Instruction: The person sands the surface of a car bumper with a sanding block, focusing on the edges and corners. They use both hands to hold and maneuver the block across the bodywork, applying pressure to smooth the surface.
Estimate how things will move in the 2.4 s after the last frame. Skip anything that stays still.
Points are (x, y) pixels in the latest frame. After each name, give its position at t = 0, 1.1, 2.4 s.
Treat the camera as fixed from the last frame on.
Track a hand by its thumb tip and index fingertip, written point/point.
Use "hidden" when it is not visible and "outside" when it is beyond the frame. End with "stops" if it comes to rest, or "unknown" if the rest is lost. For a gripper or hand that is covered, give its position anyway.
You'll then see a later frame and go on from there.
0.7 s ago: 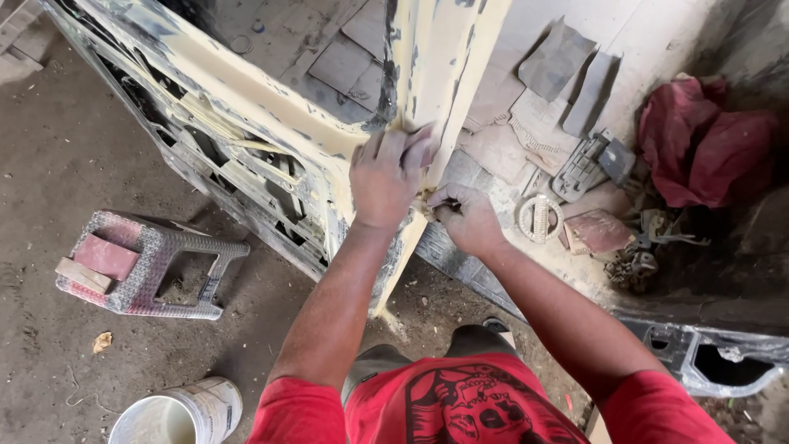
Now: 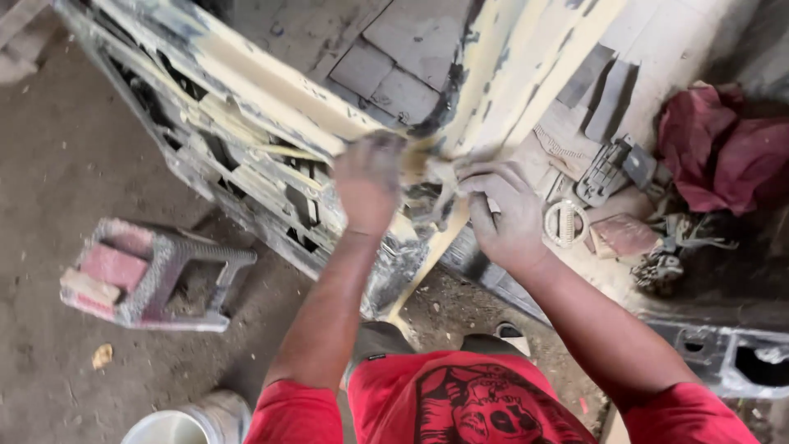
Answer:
small reddish sanding block: (385, 154) (323, 124) (343, 135)
left hand: (388, 157)/(392, 140) (328, 140)/(333, 121) (359, 144)/(369, 136)
right hand: (475, 193)/(464, 189) (395, 168)/(387, 145) (399, 166)/(394, 149)

